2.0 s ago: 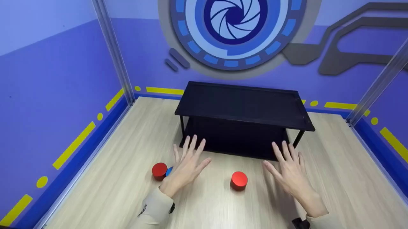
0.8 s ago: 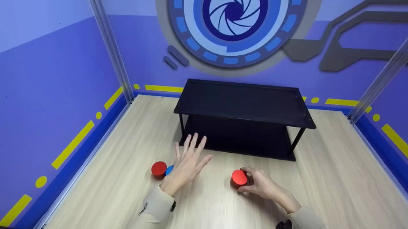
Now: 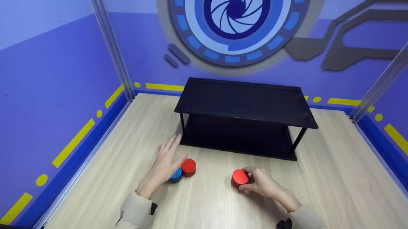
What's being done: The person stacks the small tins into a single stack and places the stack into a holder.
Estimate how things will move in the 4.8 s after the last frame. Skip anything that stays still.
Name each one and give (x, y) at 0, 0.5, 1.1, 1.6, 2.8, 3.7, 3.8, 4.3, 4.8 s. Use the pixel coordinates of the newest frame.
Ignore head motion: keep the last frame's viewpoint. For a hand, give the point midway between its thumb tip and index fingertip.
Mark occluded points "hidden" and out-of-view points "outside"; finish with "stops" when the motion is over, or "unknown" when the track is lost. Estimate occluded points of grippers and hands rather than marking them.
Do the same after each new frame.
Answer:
small red round tin: (160, 169) (160, 169) (161, 168) (161, 168) (166, 157) (184, 153) (186, 153) (195, 153) (204, 151)
left hand: (186, 147) (164, 159) (164, 169) (165, 170) (171, 158) (189, 154) (191, 154) (199, 154) (208, 153)

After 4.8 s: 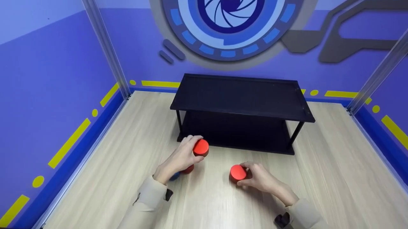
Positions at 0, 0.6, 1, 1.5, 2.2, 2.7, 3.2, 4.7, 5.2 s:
small red round tin: (201, 148) (210, 149) (216, 150) (222, 153) (231, 158) (235, 163) (239, 167) stops
left hand: (205, 149) (215, 151) (221, 152) (227, 154) (236, 160) (240, 164) (243, 169) (222, 160) (197, 163)

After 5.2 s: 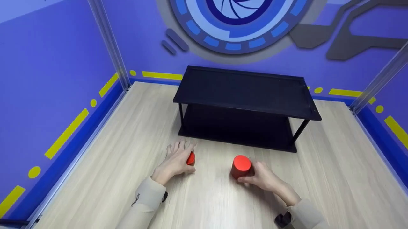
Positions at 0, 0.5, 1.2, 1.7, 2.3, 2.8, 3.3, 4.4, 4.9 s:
small red round tin: (189, 158) (188, 158) (190, 158) (194, 157) (199, 155) (203, 155) (206, 155) (208, 156) (212, 155)
left hand: (198, 158) (195, 159) (192, 162) (199, 160) (204, 158) (208, 159) (211, 158) (214, 159) (218, 158)

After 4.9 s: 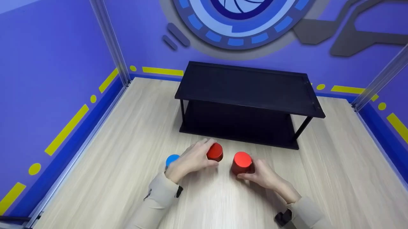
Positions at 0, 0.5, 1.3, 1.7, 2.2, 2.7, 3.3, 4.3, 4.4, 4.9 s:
small red round tin: (215, 152) (218, 151) (221, 151) (222, 150) (222, 151) (223, 150) (228, 148) (235, 152) (236, 152) (239, 154)
left hand: (220, 155) (224, 154) (227, 153) (227, 154) (227, 154) (229, 153) (233, 151) (241, 155) (242, 155) (245, 157)

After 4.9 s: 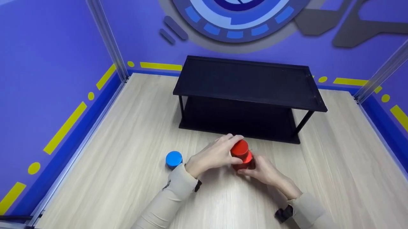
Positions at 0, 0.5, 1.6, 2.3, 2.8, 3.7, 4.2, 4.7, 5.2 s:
small red round tin: (240, 149) (243, 152) (246, 152) stops

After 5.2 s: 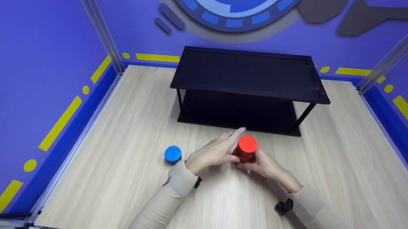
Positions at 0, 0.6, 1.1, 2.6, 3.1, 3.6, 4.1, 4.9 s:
small blue round tin: (173, 155) (173, 155) (173, 155) (186, 150) (192, 146) (204, 143) (209, 143) (215, 141)
left hand: (244, 146) (205, 148) (190, 156) (190, 152) (197, 146) (208, 144) (213, 145) (219, 143)

